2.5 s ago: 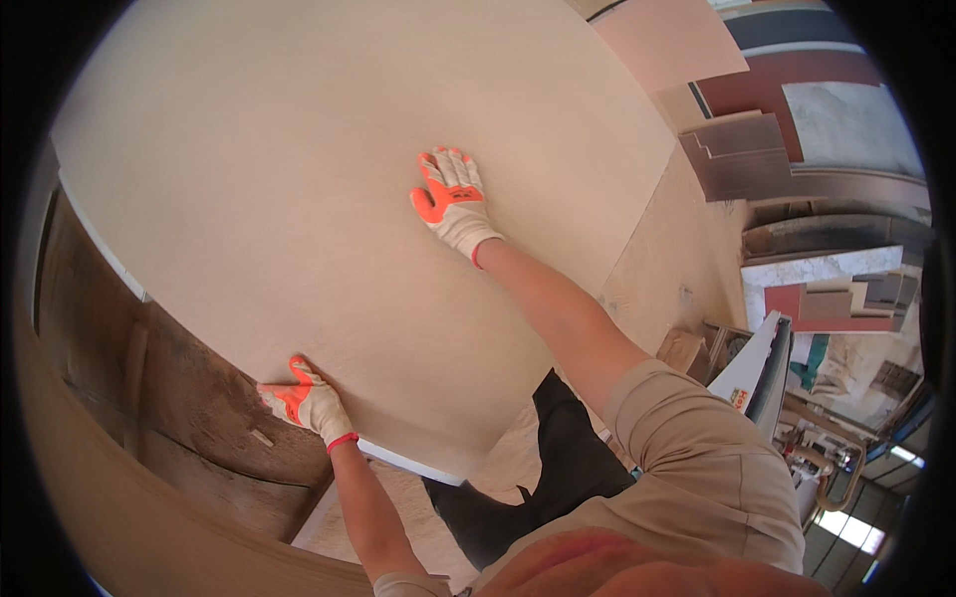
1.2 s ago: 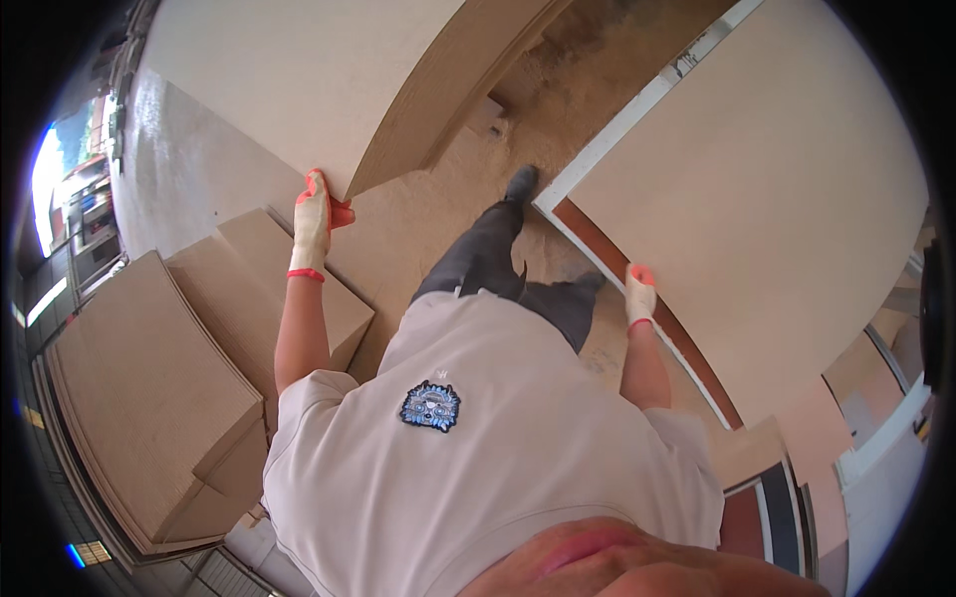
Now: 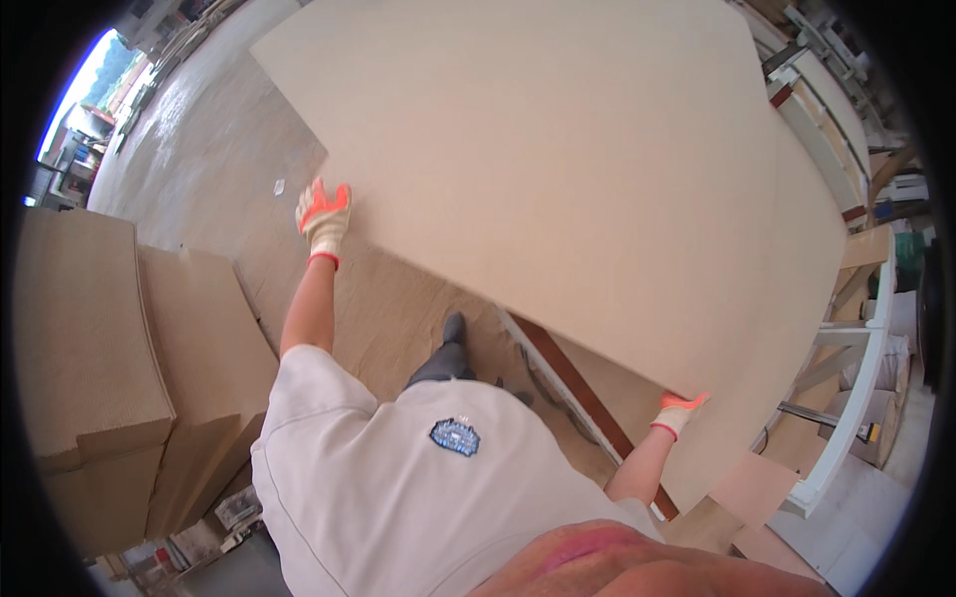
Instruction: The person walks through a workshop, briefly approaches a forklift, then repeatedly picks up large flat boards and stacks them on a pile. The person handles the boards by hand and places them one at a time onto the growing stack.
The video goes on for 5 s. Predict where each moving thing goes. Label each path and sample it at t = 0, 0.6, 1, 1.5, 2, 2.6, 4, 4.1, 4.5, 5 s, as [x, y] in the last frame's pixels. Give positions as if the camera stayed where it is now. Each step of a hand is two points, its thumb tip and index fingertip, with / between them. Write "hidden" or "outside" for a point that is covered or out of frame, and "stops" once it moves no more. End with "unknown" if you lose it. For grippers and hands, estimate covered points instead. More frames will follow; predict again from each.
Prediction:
large tan MDF board: [575, 164] [572, 103] [637, 117] [784, 278] [754, 275] [731, 248] [694, 207] stops
large tan MDF board: [344, 60] [344, 60] [344, 60] [344, 60] [344, 60] [344, 60] [460, 10] outside [392, 8] [485, 60]
left hand: [347, 189]/[321, 182] [355, 222]/[333, 210] [326, 173]/[316, 191] [456, 233]/[448, 246] [550, 267]/[538, 247] [615, 238]/[602, 215] [390, 209]/[391, 243] [393, 212]/[394, 242] [467, 231]/[464, 258] [439, 261]/[444, 273]
right hand: [704, 389]/[696, 376] [619, 401]/[607, 386] [553, 422]/[541, 406] [620, 512]/[617, 498] [666, 401]/[673, 410] [670, 319]/[685, 322] [542, 374]/[546, 378] [524, 356]/[525, 360] [504, 234]/[482, 236] [603, 294]/[602, 292]

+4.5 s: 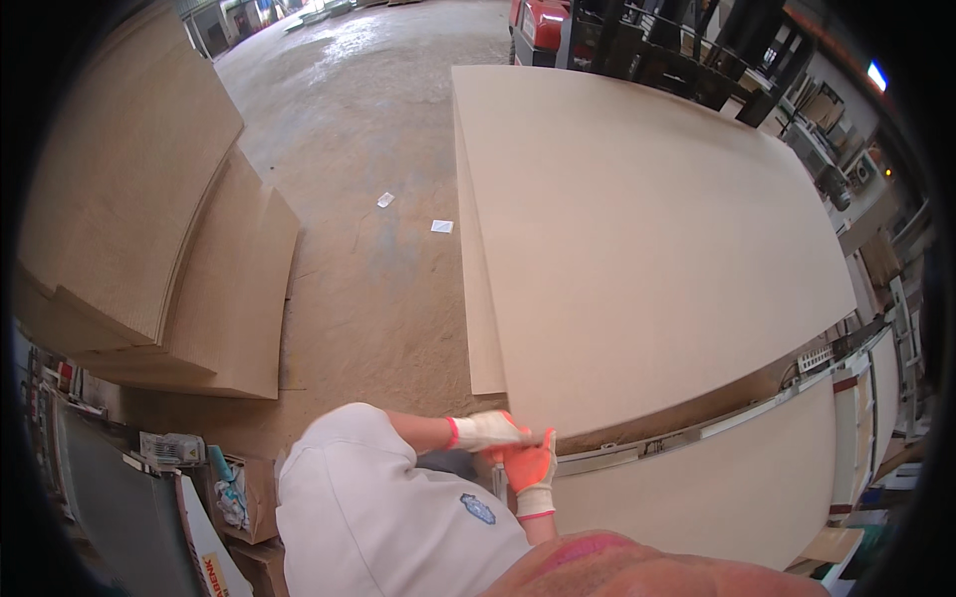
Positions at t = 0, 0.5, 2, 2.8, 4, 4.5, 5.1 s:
large tan MDF board: [650, 224] [664, 303] [679, 487] [691, 590] [683, 564] [688, 557] [695, 539]
left hand: [532, 432]/[512, 448] [492, 442]/[487, 448] [436, 293]/[418, 306] [508, 448]/[495, 432] [627, 460]/[626, 436] [628, 450]/[626, 439] [366, 329]/[376, 354]
right hand: [555, 439]/[537, 427] [595, 525]/[594, 519] [470, 575]/[469, 557] outside [630, 557]/[638, 566] [630, 558]/[639, 566] [583, 549]/[594, 553]

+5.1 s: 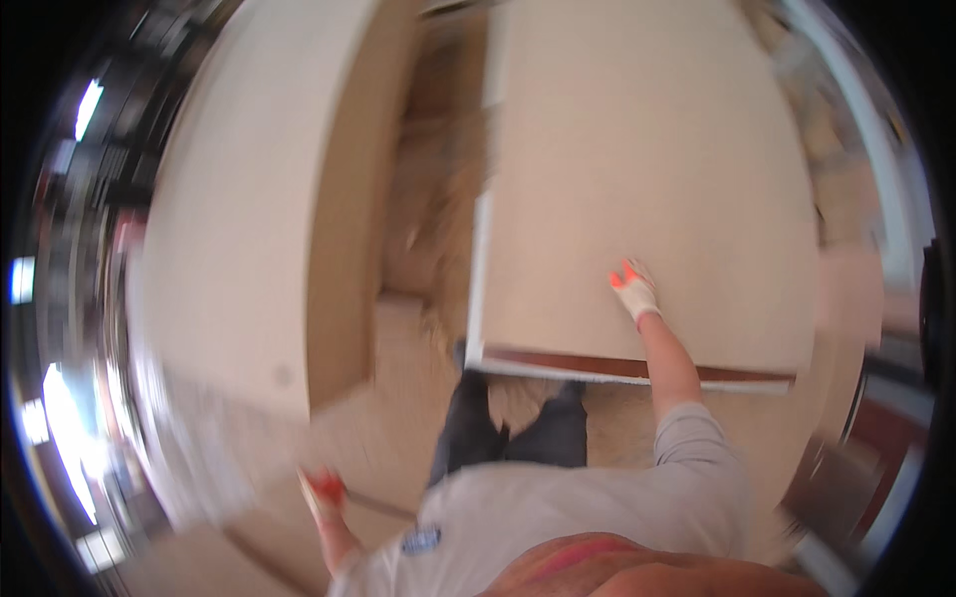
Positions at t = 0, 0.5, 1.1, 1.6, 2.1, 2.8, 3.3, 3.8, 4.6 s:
large tan MDF board: [239, 172] [239, 172] [246, 178] [328, 184] [342, 268] [365, 232] [543, 333] [684, 167] [649, 124]
left hand: [297, 469]/[318, 466] [304, 391]/[324, 417] [393, 369]/[409, 387] [351, 417]/[367, 427] [370, 431]/[353, 428] [259, 408]/[267, 423] [363, 386]/[373, 386] [460, 331]/[442, 326] [508, 213]/[480, 202]
right hand: [612, 276]/[627, 259] [523, 390]/[531, 387] [383, 331]/[387, 336] [635, 266]/[630, 257] [700, 320]/[685, 311] [578, 409]/[555, 403] [709, 431]/[698, 414] [691, 322]/[702, 314] [652, 217]/[670, 207]

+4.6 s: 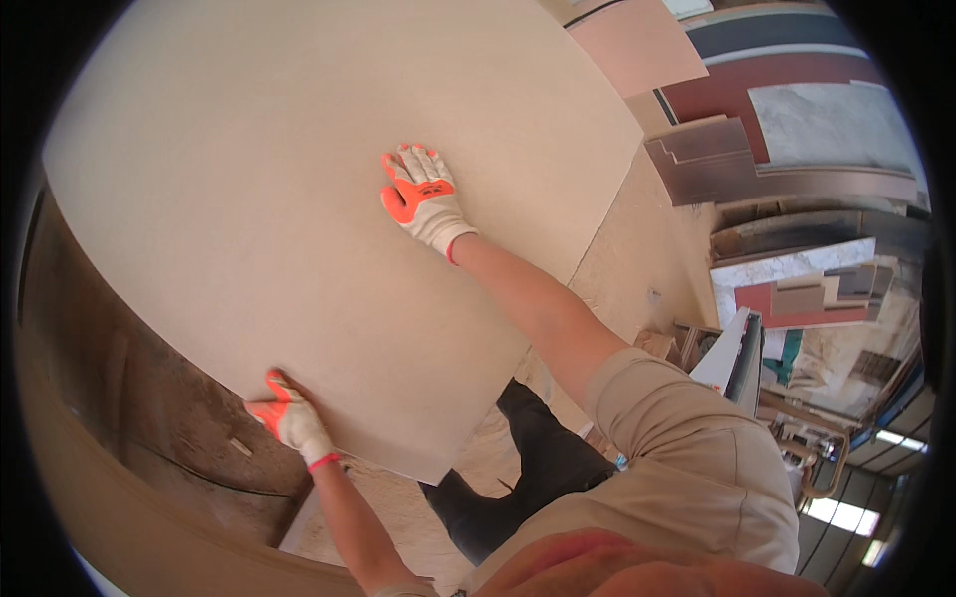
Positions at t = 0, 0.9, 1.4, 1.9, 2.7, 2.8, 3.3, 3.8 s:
left hand: [274, 375]/[244, 399] [474, 536]/[476, 538] outside [449, 594]/[467, 576] outside outside outside outside
right hand: [389, 192]/[393, 157] [376, 184]/[377, 149] [433, 375]/[426, 360] [377, 566]/[377, 562] [505, 234]/[469, 236] [537, 228]/[501, 225] [547, 311]/[524, 317] [569, 361]/[539, 367]

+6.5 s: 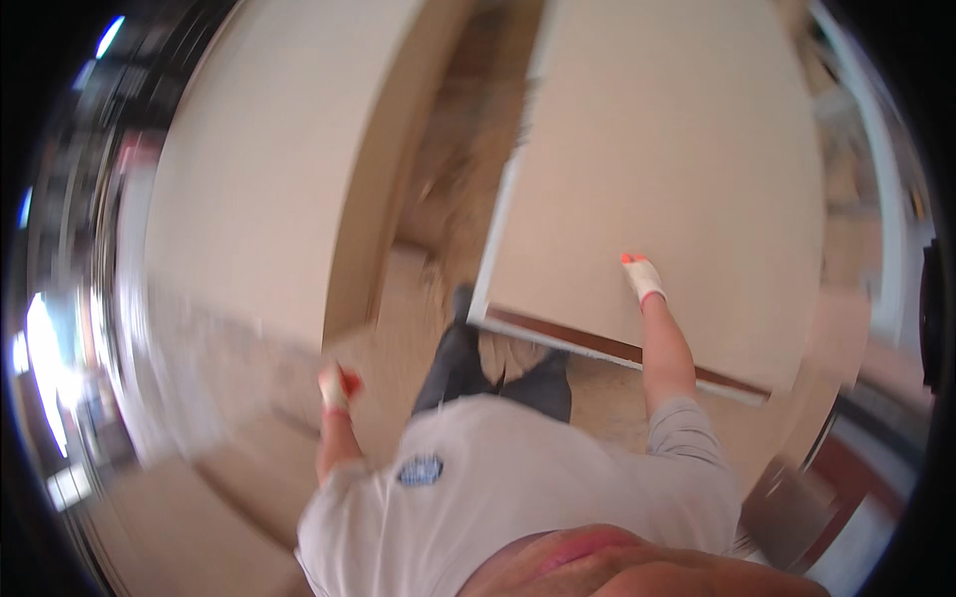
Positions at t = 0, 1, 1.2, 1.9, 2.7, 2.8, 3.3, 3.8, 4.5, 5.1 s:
large tan MDF board: [261, 142] [325, 164] [396, 153] [436, 216] [477, 161] [517, 172] [672, 180] [676, 144] [682, 166] [503, 379]
left hand: [335, 359]/[343, 374] [431, 310]/[436, 327] [421, 347]/[425, 357] [333, 354]/[328, 355] [258, 320]/[266, 330] [294, 333]/[299, 346] [421, 296]/[429, 310] [523, 196]/[497, 188] [535, 170]/[511, 173] [433, 326]/[422, 329]
right hand: [619, 255]/[625, 259] [469, 246]/[466, 250] [561, 240]/[560, 237] [715, 327]/[697, 318] [591, 425]/[576, 405] [605, 430]/[591, 407] [682, 426]/[672, 405] [667, 298]/[681, 295] [653, 249]/[675, 245] [663, 231]/[683, 227]

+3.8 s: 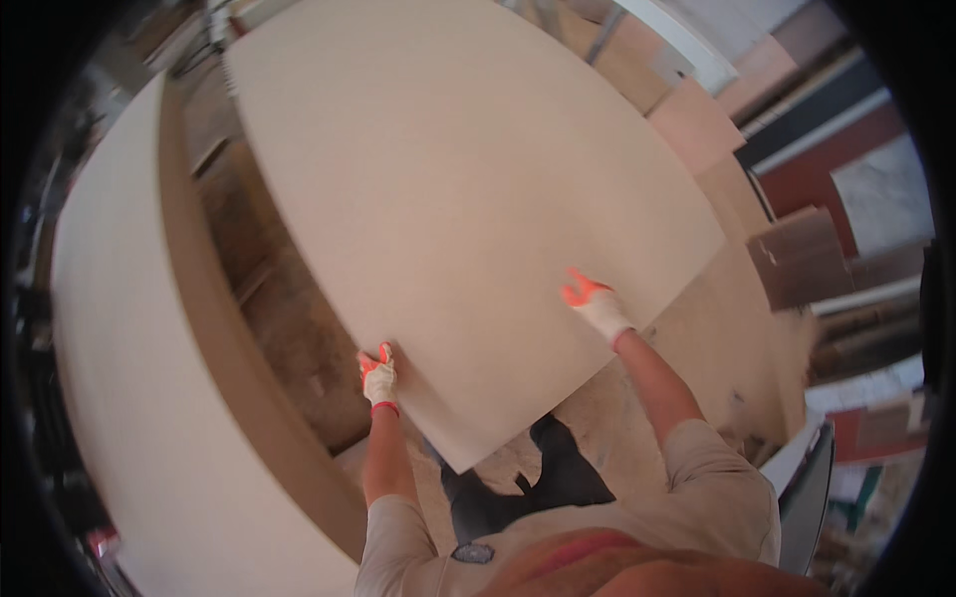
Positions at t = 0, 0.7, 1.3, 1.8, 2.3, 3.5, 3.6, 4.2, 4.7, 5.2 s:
large tan MDF board: [448, 179] [472, 189] outside outside outside outside outside outside hidden hidden
large tan MDF board: [127, 358] [127, 358] [127, 358] [165, 482] [155, 450] [299, 396] [303, 401] [322, 344] [444, 214] [435, 192]
left hand: [390, 345]/[366, 357] [376, 315]/[363, 335] [444, 496]/[439, 504] [363, 559]/[399, 561] [397, 481]/[426, 488] [408, 587]/outside [398, 594]/outside [344, 590]/[354, 591] [445, 501]/[458, 503] [380, 350]/[354, 359]
right hand: [568, 292]/[574, 273] [517, 266]/[527, 243] [509, 245]/[518, 223] [446, 392]/[447, 386] [371, 441]/[376, 444] [606, 329]/[585, 334] [599, 349]/[581, 356] [600, 442]/[576, 444] [661, 367]/[632, 363] [564, 303]/[573, 284]

